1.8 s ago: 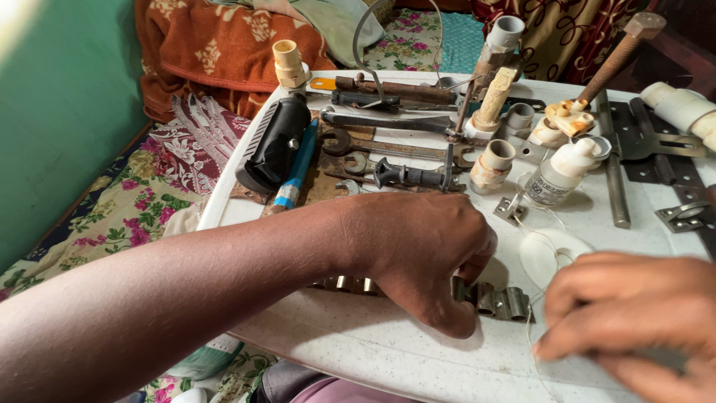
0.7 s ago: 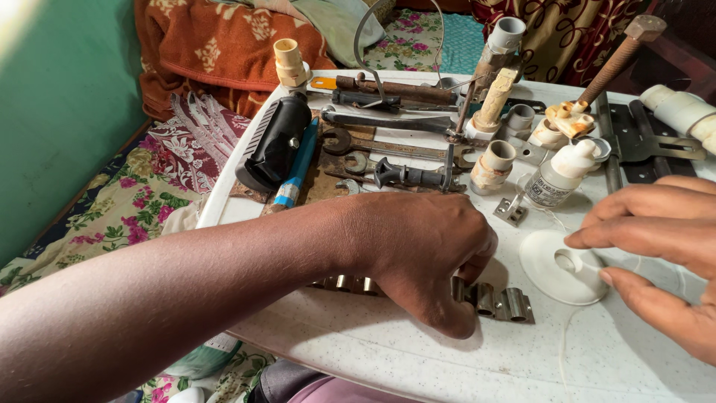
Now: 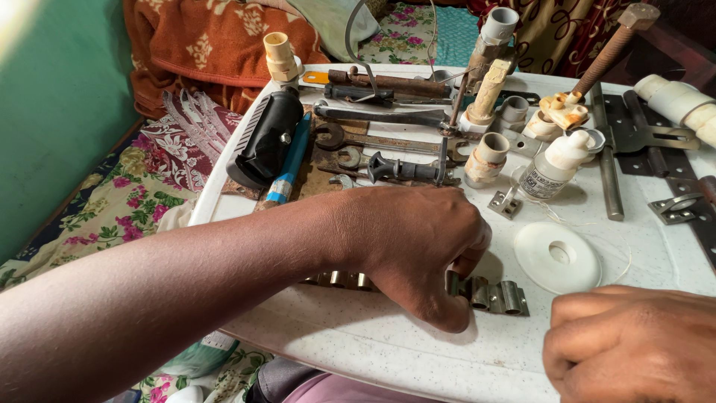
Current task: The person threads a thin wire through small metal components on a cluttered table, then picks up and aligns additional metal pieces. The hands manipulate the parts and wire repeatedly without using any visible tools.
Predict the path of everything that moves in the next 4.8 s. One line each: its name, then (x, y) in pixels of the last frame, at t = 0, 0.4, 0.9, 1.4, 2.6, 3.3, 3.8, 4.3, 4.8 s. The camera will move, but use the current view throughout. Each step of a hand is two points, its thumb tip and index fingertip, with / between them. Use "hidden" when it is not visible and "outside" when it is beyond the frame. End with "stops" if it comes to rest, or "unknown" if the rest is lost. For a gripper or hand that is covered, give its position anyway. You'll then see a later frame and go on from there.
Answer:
thin white wire: (626, 266) (581, 353) (575, 264) (558, 328) (506, 271) (495, 279) stops
right hand: outside (596, 362)/(577, 354) (596, 272)/(590, 258) (592, 329)/(559, 315) (548, 270)/(524, 258) (545, 287)/(516, 271) (547, 281)/(510, 268) (547, 275)/(518, 270) (542, 281)/(513, 275)

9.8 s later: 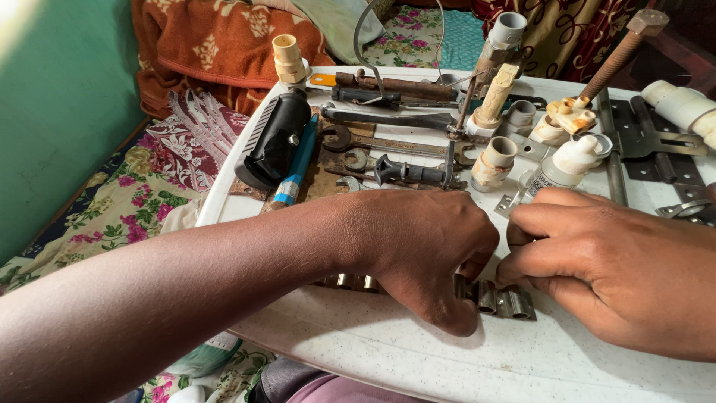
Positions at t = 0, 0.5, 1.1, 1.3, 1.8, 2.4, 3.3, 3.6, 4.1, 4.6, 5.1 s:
right hand: (548, 287)/(510, 288) (528, 282)/(518, 287) (514, 280)/(517, 289) (509, 281)/(515, 295) (511, 279)/(514, 284) (514, 275)/(521, 282) (503, 278)/(513, 286) (512, 271)/(520, 287) (514, 273)/(521, 283) (512, 276)/(520, 286) (510, 282)/(518, 288)

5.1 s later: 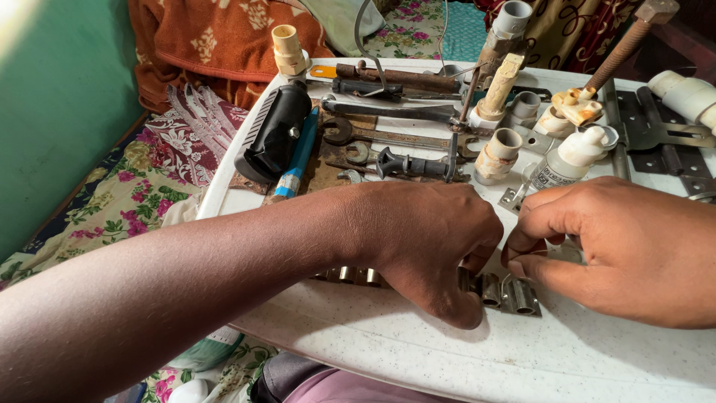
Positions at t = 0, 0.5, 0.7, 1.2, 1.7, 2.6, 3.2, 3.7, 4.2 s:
thin white wire: (506, 280) (505, 281) (505, 282) (508, 282) (506, 280) (504, 288) (505, 286) (530, 266) (510, 280)
right hand: (517, 274)/(525, 280) (516, 275)/(526, 283) (513, 273)/(522, 281) (513, 269)/(521, 277) (507, 269)/(505, 271) (511, 280)/(515, 275) (515, 280)/(531, 284) (516, 286)/(520, 280) (522, 279)/(521, 270)

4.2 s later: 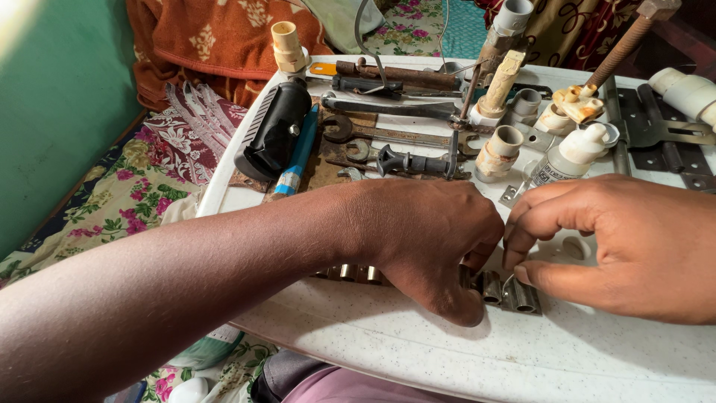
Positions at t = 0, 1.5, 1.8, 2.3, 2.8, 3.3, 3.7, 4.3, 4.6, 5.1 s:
thin white wire: (510, 279) (507, 286) (507, 287) (532, 262) (530, 268) (520, 274) (515, 280) (512, 277) stops
right hand: (522, 278)/(522, 268) (511, 281)/(513, 278) (512, 278)/(511, 278) (526, 289)/(515, 279) (556, 270)/(528, 280) (554, 266)/(526, 271) (534, 282)/(516, 275) (531, 278)/(530, 262) (519, 278)/(530, 248) (517, 281)/(517, 252)

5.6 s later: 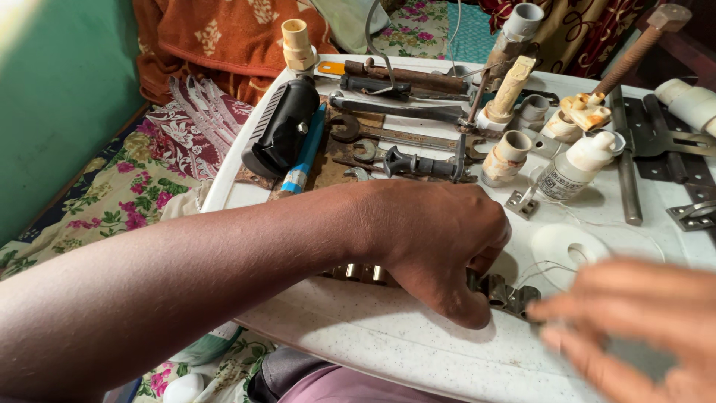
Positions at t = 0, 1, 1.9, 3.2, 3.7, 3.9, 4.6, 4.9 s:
thin white wire: (548, 264) (548, 264) (548, 264) (522, 273) (592, 220) (593, 221) (516, 307) (519, 307)
right hand: (552, 338)/(531, 310) (530, 375)/(514, 328) (566, 317)/(541, 291) (555, 283)/(535, 253) (544, 383)/(523, 352) (527, 363)/(510, 338) (543, 312)/(575, 272) (545, 317)/(576, 271)

